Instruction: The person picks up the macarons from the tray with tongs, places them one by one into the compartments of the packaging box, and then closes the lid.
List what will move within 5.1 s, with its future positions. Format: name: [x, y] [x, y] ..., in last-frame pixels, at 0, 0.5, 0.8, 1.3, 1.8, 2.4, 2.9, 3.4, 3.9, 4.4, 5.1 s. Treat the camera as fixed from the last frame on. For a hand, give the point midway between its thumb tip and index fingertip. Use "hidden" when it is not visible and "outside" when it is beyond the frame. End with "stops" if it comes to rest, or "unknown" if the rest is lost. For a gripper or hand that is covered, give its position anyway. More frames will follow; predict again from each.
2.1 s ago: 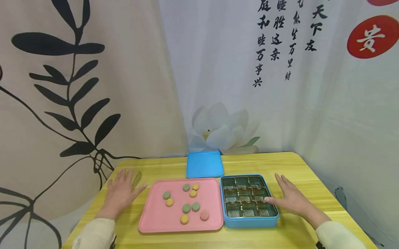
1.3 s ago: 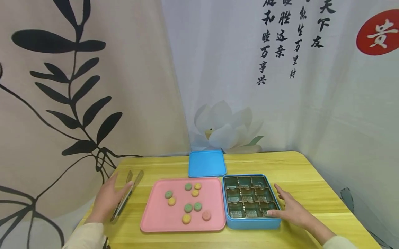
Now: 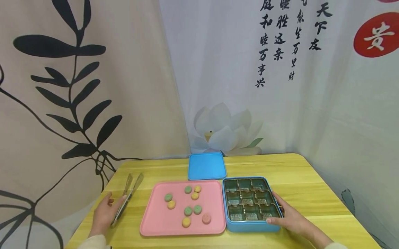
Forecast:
metal tongs: [127, 197] [126, 195] [125, 195] [125, 193] [125, 192] [124, 186] [129, 182] [138, 182] [155, 190] [163, 195] [165, 195]
left hand: [114, 193] [116, 199] [118, 200] [122, 202] [120, 204] [117, 199] [120, 192] [127, 189] [143, 195] [151, 202] [154, 204]

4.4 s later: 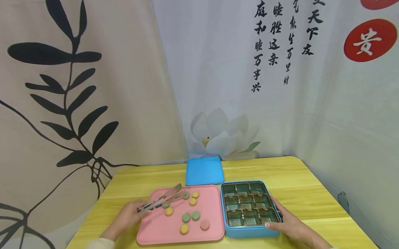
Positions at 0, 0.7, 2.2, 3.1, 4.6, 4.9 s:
metal tongs: [160, 201] [163, 202] [164, 201] [186, 197] [205, 204] [197, 199]
green macaron: [186, 196] [186, 196] [185, 192] [210, 191] [235, 222] [235, 222]
left hand: [148, 208] [151, 211] [150, 210] [171, 207] [188, 213] [182, 208]

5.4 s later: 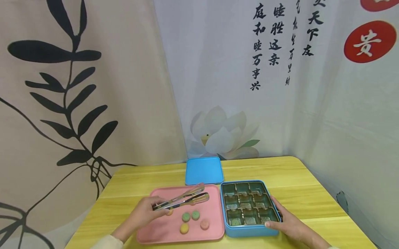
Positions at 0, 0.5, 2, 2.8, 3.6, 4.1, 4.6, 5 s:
metal tongs: [180, 200] [164, 205] [161, 219] [161, 216] [176, 203] [195, 198] [212, 200] [223, 204]
green macaron: [186, 217] [186, 217] [186, 217] [184, 210] [199, 198] [217, 194] [235, 197] [247, 201]
left hand: [166, 209] [150, 213] [147, 227] [147, 224] [162, 210] [179, 206] [196, 205] [207, 209]

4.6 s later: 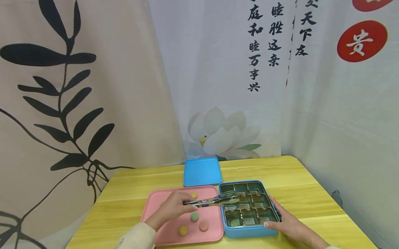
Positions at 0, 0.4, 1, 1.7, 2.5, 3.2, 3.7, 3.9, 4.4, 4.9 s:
metal tongs: [211, 201] [221, 205] [223, 205] [199, 198] [177, 201] [161, 214] [157, 225] [156, 228] [157, 234] [157, 231]
green macaron: [234, 198] [246, 202] [249, 221] stops
left hand: [194, 207] [205, 211] [206, 211] [184, 206] [163, 209] [147, 221] [142, 233] [140, 236] [140, 240] [141, 240]

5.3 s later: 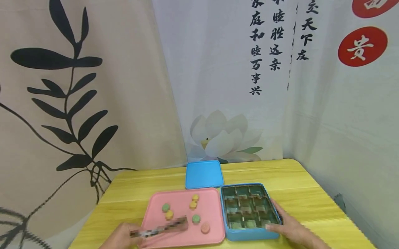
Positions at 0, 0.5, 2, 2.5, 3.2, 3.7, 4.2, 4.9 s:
metal tongs: [159, 230] [160, 227] [220, 199] [234, 202] [244, 209] [234, 201] [215, 192] [185, 199]
yellow macaron: [184, 223] [184, 221] [243, 196] [257, 202] [267, 222] stops
left hand: [143, 238] [143, 235] [204, 206] [217, 208] [225, 213] [217, 208] [200, 199] [171, 205]

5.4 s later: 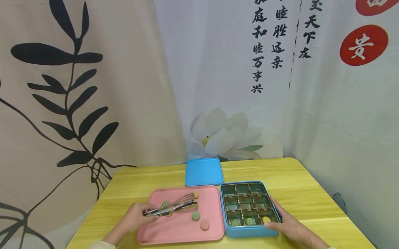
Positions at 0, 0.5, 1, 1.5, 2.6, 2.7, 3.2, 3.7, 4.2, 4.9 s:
metal tongs: [170, 208] [169, 216] [170, 219] [171, 218] [171, 214] [172, 213] [184, 203] [199, 198] [207, 198] [207, 198]
green macaron: [196, 216] [196, 216] [196, 216] [195, 215] [194, 209] [195, 207] [206, 198] [221, 192] [228, 194] [232, 207]
left hand: [155, 215] [154, 222] [156, 225] [156, 225] [156, 221] [157, 219] [169, 210] [185, 204] [192, 204] [191, 203]

